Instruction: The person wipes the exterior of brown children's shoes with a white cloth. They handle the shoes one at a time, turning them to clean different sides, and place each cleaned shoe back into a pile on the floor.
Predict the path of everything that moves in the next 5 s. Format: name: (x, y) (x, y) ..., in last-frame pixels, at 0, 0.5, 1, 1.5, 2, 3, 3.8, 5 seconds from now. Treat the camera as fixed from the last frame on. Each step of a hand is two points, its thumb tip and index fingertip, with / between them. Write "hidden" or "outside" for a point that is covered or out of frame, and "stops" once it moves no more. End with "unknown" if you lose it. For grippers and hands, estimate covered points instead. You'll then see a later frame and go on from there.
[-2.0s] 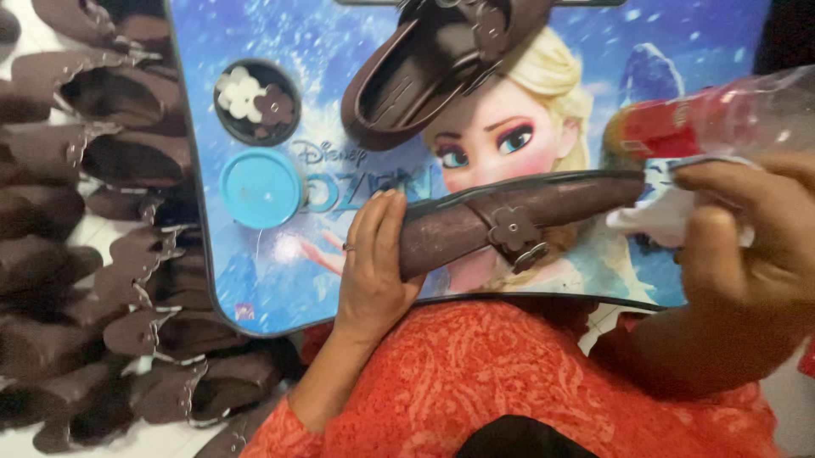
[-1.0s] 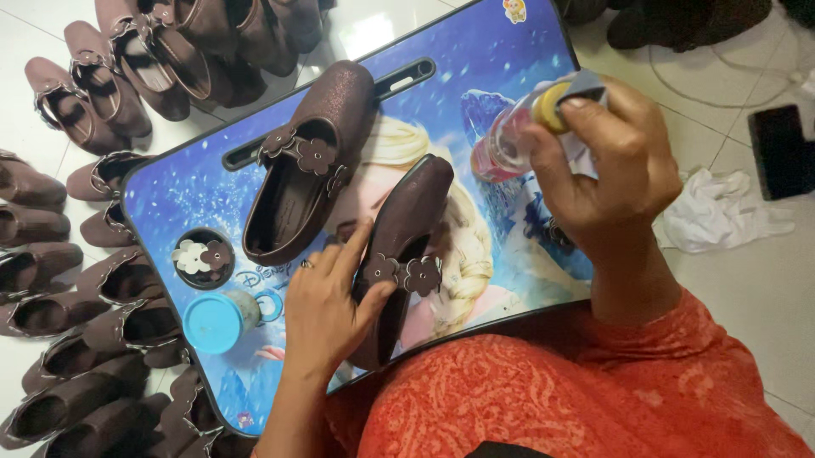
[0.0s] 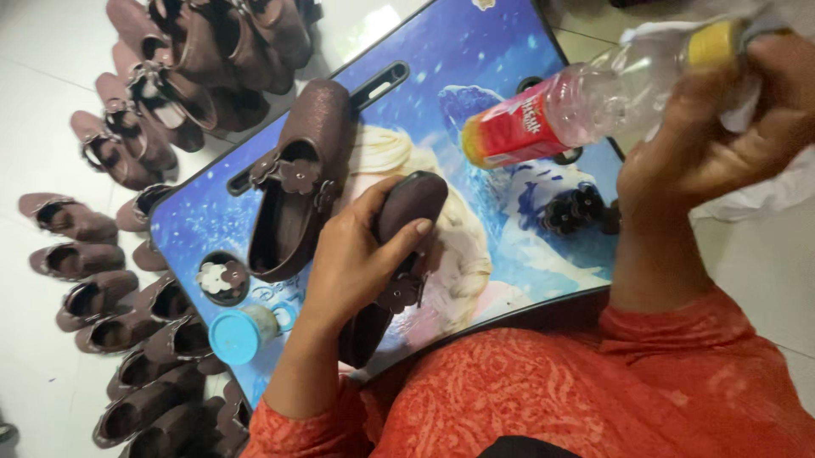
brown shoe with flower strap: (395, 270) (414, 296) (424, 285) (433, 280) (396, 274) (464, 275) (445, 277) (442, 238)
small white wiping cloth: (751, 70) (594, 60) (432, 258) (487, 223) (456, 217) (429, 207) (468, 300) (487, 267)
plastic bottle with red label and yellow cap: (592, 104) (526, 119) (548, 118) stops
left hand: (421, 229)/(401, 182) (417, 304)/(383, 255) (440, 293)/(409, 243) (429, 291)/(392, 243) (326, 266)/(333, 219) (372, 200)/(423, 186) (352, 211)/(401, 197) (359, 182)/(390, 167)
right hand: (677, 67)/(722, 45) (564, 105)/(569, 86) (439, 279)/(429, 267) (473, 237)/(470, 227) (466, 224)/(457, 215) (453, 221)/(429, 211) (482, 312)/(464, 306) (495, 281)/(481, 272)

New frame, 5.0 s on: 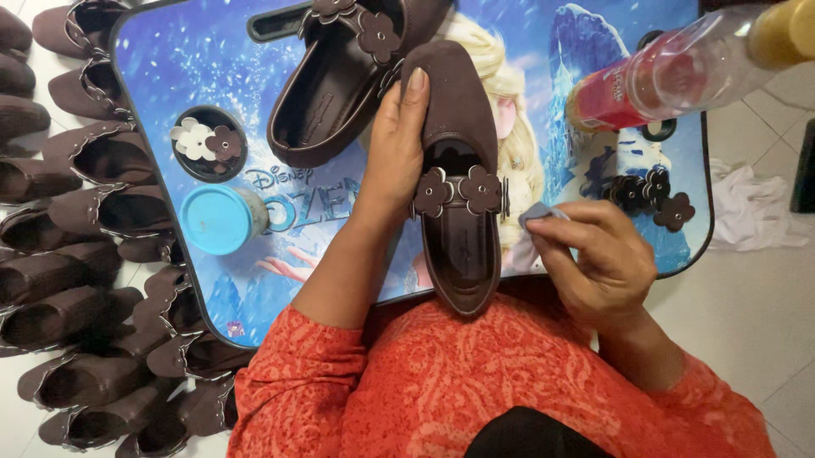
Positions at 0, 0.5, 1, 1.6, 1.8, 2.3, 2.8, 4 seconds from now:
brown shoe with flower strap: (456, 178) (468, 173) (487, 150) (506, 27) (504, 61) stops
brown shoe with flower strap: (350, 64) (350, 64) (350, 64) (350, 64) (350, 64) (350, 64) (350, 64) (308, 217)
small white wiping cloth: (537, 216) (522, 222) (532, 244) (740, 145) outside outside hidden (568, 205)
plastic bottle with red label and yellow cap: (681, 70) (681, 70) (681, 70) (681, 70) (681, 70) (705, 55) (757, 173) (610, 108)
left hand: (414, 77)/(446, 74) (432, 74)/(452, 67) (483, 30)/(483, 27) outside (461, 8)/outside (337, 160)/(294, 125) (353, 156)/(238, 108) (282, 292)/(281, 255)
right hand: (536, 234)/(533, 220) (532, 237)/(520, 226) (542, 266)/(531, 252) (745, 145)/(763, 123) outside (788, 26)/outside (714, 108)/(736, 85) (559, 189)/(569, 177)

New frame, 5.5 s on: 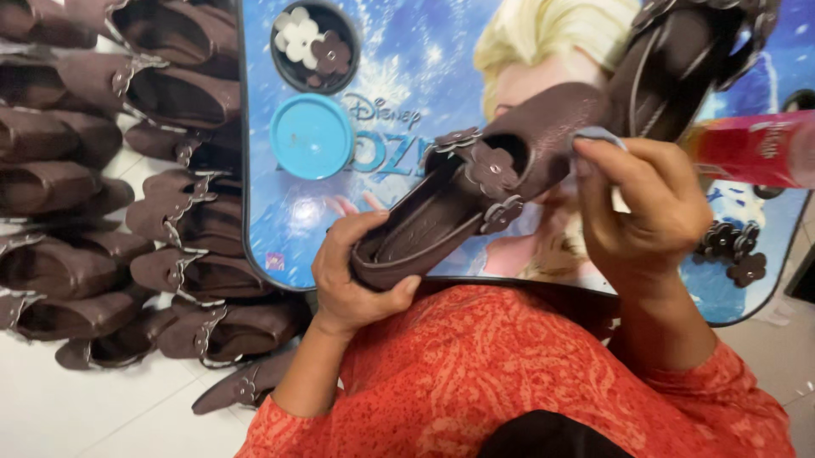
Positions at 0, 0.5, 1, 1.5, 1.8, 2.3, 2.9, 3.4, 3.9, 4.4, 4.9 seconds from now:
brown shoe with flower strap: (478, 184) (465, 175) (465, 162) (463, 164) (463, 174) (469, 175) (472, 168) (463, 165) (467, 172) (479, 183) (484, 189)
small white wiping cloth: (599, 140) (532, 204) (530, 201) (528, 198) (527, 195) (563, 170) (447, 194) (450, 210) (452, 226) outside outside
left hand: (413, 269)/(373, 211) (419, 262)/(362, 180) (423, 262)/(359, 188) (425, 261)/(359, 191) (423, 261)/(364, 193) (419, 260)/(368, 195) (420, 258)/(377, 201) (422, 257)/(380, 199) (425, 258)/(380, 200) (409, 266)/(373, 203) (408, 252)/(360, 197)
right hand: (586, 153)/(583, 142) (527, 215)/(524, 195) (409, 242)/(397, 225) (451, 259)/(459, 258) (526, 203)/(517, 185) (552, 185)/(556, 167) (449, 216)/(444, 198) (463, 175)/(458, 171) (457, 247)/(449, 234) outside outside

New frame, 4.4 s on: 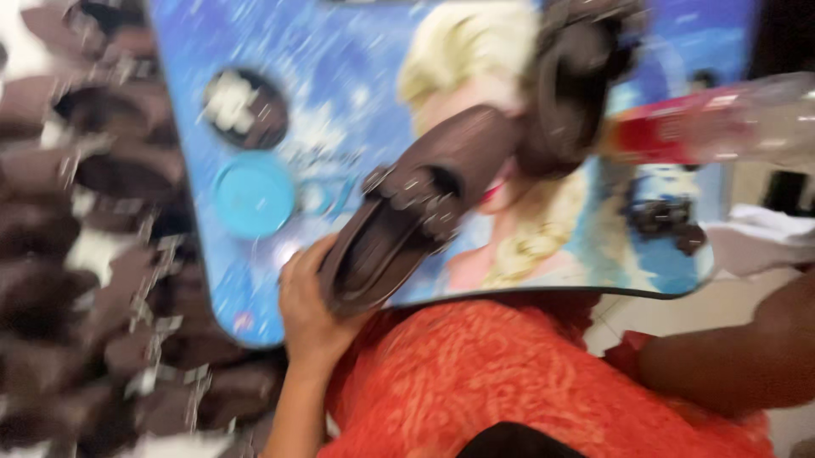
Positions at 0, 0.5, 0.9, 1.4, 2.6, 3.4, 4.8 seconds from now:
brown shoe with flower strap: (418, 206) (390, 210) (384, 210) (375, 211) (414, 204) (405, 196) (407, 203)
small white wiping cloth: (758, 242) outside outside outside hidden (411, 231) (451, 243)
plastic bottle with red label and yellow cap: (713, 125) (713, 125) (720, 117) (758, 139) (671, 112) stops
left hand: (379, 295)/(329, 241) (376, 281)/(315, 237) (372, 284)/(306, 237) (366, 286)/(297, 239) (368, 264)/(353, 249) (391, 218)/(393, 226) (387, 215)/(388, 222)
right hand: (773, 251)/(789, 238) outside outside outside unknown

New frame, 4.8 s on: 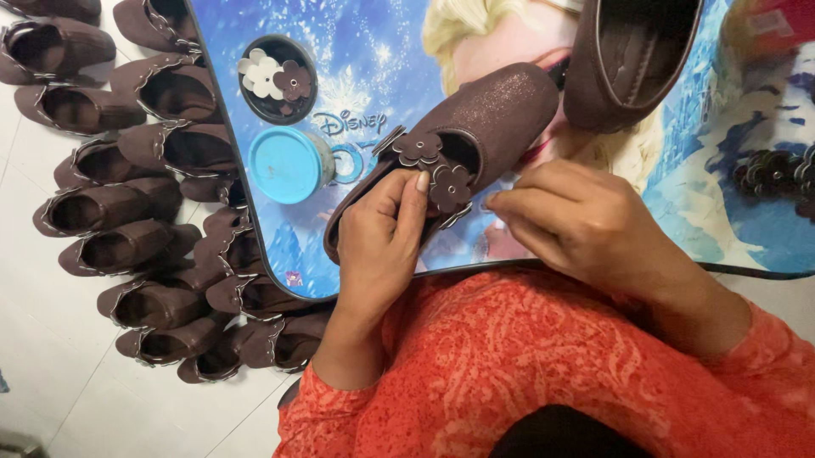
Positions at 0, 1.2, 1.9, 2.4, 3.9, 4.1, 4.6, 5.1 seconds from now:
brown shoe with flower strap: (443, 163) (443, 158) (443, 161) (451, 180) (465, 221) (459, 230) (469, 230) (460, 238)
small white wiping cloth: (489, 204) hidden (504, 164) (533, 185) (505, 189) (537, 181) (551, 165) (525, 165)
left hand: (420, 176)/(426, 183) (427, 168)/(413, 176) (450, 215)/(428, 208) (382, 263)/(355, 214) (450, 297)/(317, 335) (452, 297)/(320, 337) (447, 302)/(354, 288) (445, 303)/(360, 289)
right hand: (503, 223)/(495, 204) (480, 226)/(477, 212) (514, 191)/(511, 177) (538, 190)/(536, 177) (517, 189)/(512, 187) (562, 172)/(563, 163) (543, 149)/(544, 149) (532, 161)/(529, 151)

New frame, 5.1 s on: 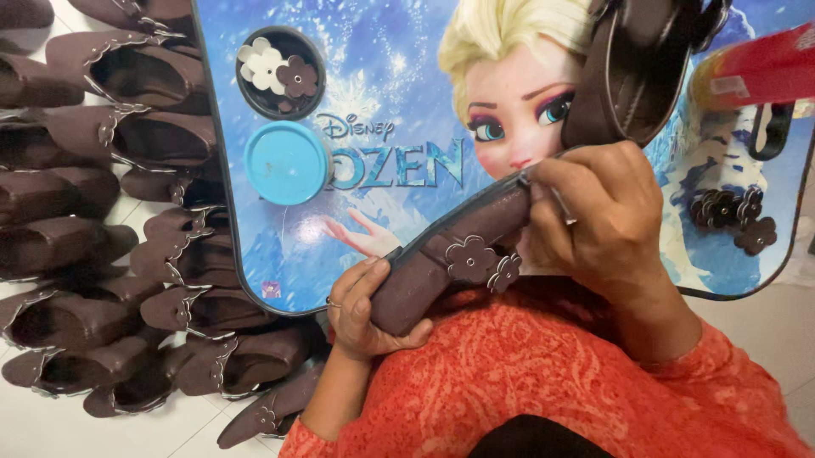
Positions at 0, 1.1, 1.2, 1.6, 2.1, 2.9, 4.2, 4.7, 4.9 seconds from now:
brown shoe with flower strap: (458, 252) (436, 228) (432, 227) (425, 220) (461, 222) (470, 269) (444, 237) (464, 8) outside
small white wiping cloth: (535, 184) (589, 172) (569, 170) (563, 208) (560, 204) (637, 248) (597, 209) (548, 225) (544, 221)
left hand: (433, 317)/(362, 299) (404, 311)/(366, 266) (403, 311)/(365, 267) (391, 325)/(357, 249) (526, 209)/(507, 135) (567, 288)/(584, 224) (542, 232)/(554, 161) outside outside
right hand: (540, 182)/(542, 172) (581, 181)/(596, 169) (570, 189)/(587, 175) (569, 201)/(577, 191) (548, 208)/(568, 188) (623, 255)/(648, 236) (582, 212)/(604, 194) (536, 235)/(543, 212) (535, 229)/(539, 205)

